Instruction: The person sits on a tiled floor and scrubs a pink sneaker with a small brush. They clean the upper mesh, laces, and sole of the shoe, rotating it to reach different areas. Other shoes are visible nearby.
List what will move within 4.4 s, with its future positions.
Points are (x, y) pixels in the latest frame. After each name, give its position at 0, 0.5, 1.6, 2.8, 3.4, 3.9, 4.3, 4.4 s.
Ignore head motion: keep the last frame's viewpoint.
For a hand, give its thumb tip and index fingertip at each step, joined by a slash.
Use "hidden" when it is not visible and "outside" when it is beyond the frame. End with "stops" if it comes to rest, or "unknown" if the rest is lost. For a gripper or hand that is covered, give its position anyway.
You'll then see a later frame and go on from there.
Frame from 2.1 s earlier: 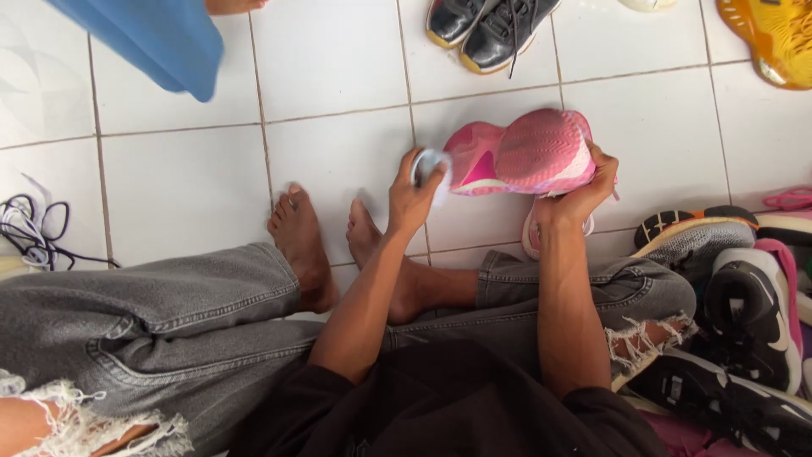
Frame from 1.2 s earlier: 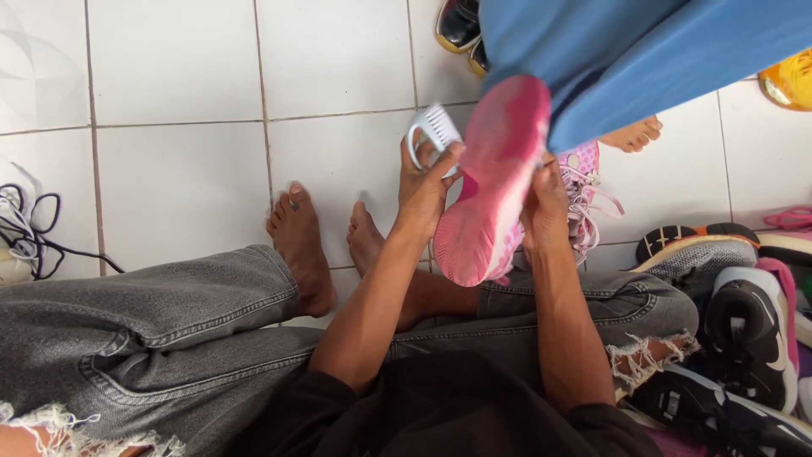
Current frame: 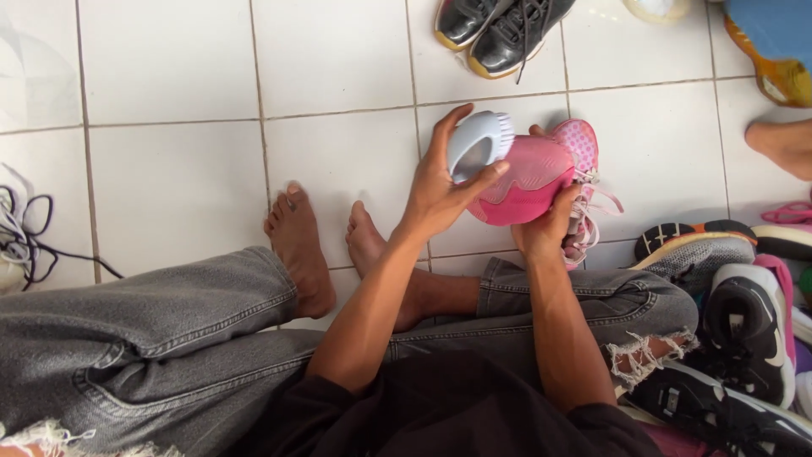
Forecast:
pink sneaker: (523, 179) (512, 159) (528, 164) (538, 165) (494, 155) (515, 190) (521, 193) (499, 167)
small light blue scrub brush: (480, 145) (541, 192) (513, 191) (504, 178) (542, 195) (507, 161) (517, 174) (554, 220)
left hand: (509, 165)/(467, 101) (561, 215)/(543, 150) (536, 204)/(520, 153) (524, 187)/(504, 137) (564, 214)/(569, 153) (526, 172)/(516, 115) (542, 198)/(546, 144) (564, 238)/(593, 204)
right hand: (576, 179)/(547, 137) (570, 191)/(546, 142) (572, 172)/(563, 133) (582, 172)/(558, 129) (558, 179)/(526, 140) (568, 176)/(523, 138) (567, 180)/(509, 142) (564, 182)/(506, 142)

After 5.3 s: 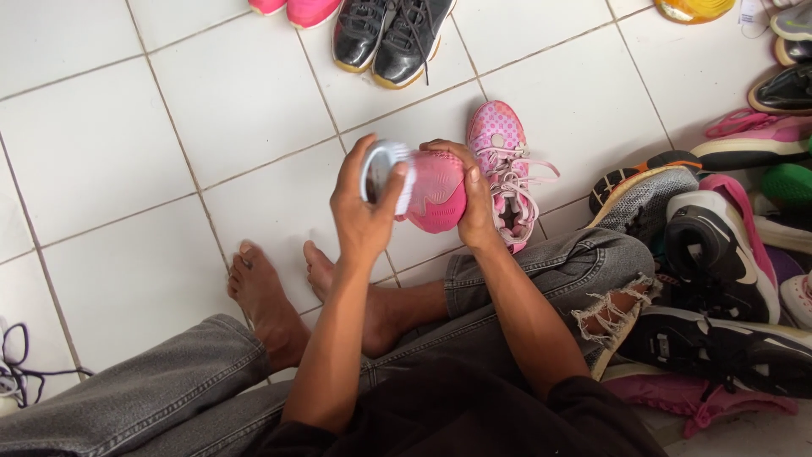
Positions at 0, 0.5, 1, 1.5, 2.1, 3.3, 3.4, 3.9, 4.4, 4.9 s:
pink sneaker: (431, 190) (437, 196) (436, 206) (431, 190) (438, 197) (453, 219) (453, 217) (445, 209) (449, 214) (448, 199)
small light blue scrub brush: (386, 176) (392, 187) (393, 195) (386, 209) (388, 196) (437, 191) (437, 185) (412, 176) (421, 179) (422, 178)
left hand: (402, 168)/(371, 137) (418, 189)/(393, 142) (416, 186)/(402, 145) (409, 204)/(404, 158) (405, 198)/(392, 162) (468, 206)/(441, 146) (463, 204)/(433, 142) (443, 188)/(410, 150) (453, 203)/(427, 167) (444, 190)/(410, 156)
right hand: (480, 169)/(431, 148) (461, 176)/(421, 155) (448, 198)/(413, 176) (469, 161)/(441, 164) (482, 157)/(455, 171) (452, 164)/(423, 157) (465, 159)/(437, 155) (458, 161)/(432, 157) (448, 162)/(424, 161) (478, 145)/(443, 156)

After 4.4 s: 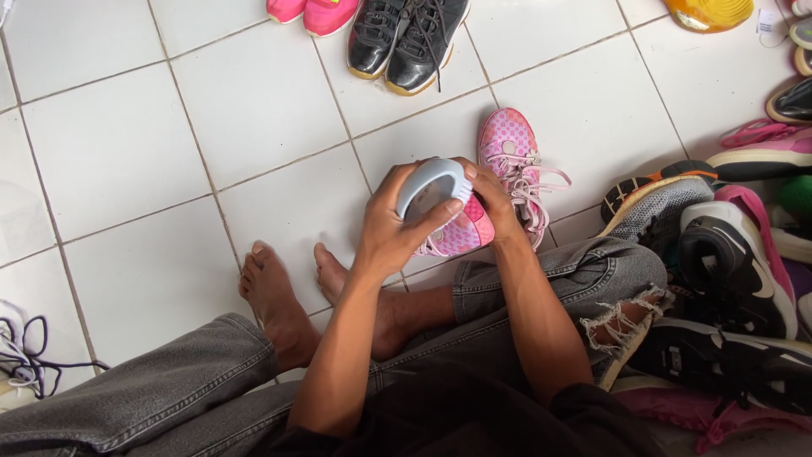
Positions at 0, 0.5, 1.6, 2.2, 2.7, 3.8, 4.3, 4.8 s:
pink sneaker: (459, 223) (458, 209) (448, 178) (454, 173) (439, 174) stops
small light blue scrub brush: (433, 189) (433, 188) (402, 184) (415, 182) (403, 184) (403, 185) (394, 185) (401, 186)
left hand: (463, 212)/(438, 177) (454, 200)/(422, 166) (420, 184)/(383, 154) (439, 188)/(399, 148) (428, 187)/(381, 159) (422, 185)/(379, 154) stops
right hand: (459, 173)/(436, 171) (489, 156)/(454, 166) (517, 142)/(472, 154) (483, 146)/(459, 139) (470, 165)/(448, 128) (464, 168)/(440, 132) (463, 166)/(439, 130) (462, 172)/(437, 137)

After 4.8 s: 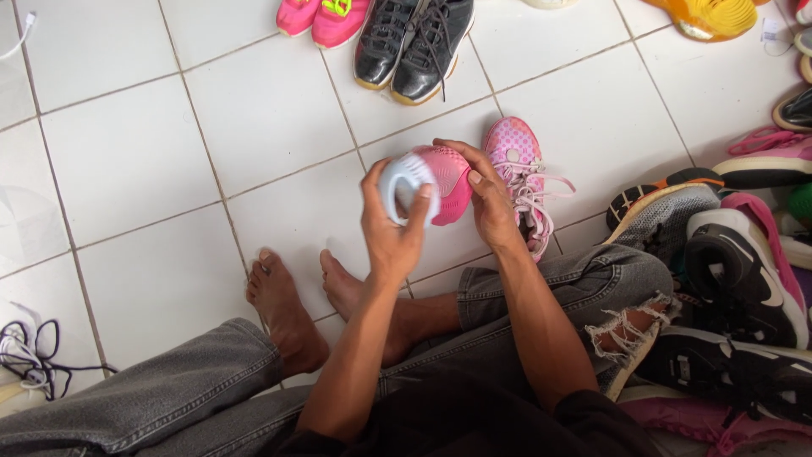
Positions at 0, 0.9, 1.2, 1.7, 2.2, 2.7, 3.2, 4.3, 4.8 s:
pink sneaker: (443, 180) (450, 185) (434, 166) (444, 177) (440, 175) (444, 168) (450, 165) (455, 188) (460, 189)
small light blue scrub brush: (409, 189) (414, 185) (446, 195) (423, 198) (420, 203) (432, 206) (380, 211) (365, 179) (390, 184)
left hand: (427, 188)/(386, 161) (437, 188)/(394, 154) (477, 207)/(434, 159) (445, 204)/(401, 175) (442, 206)/(399, 179) (454, 209)/(413, 177) (351, 191)/(370, 188) (363, 166)/(352, 156) (396, 170)/(371, 156)
right hand: (470, 175)/(445, 140) (476, 178)/(452, 142) (479, 177)/(455, 140) (493, 168)/(468, 139) (489, 163)/(469, 136) (497, 154)/(472, 130) (541, 144)/(504, 127) (509, 156)/(477, 151) (510, 177)/(480, 156)

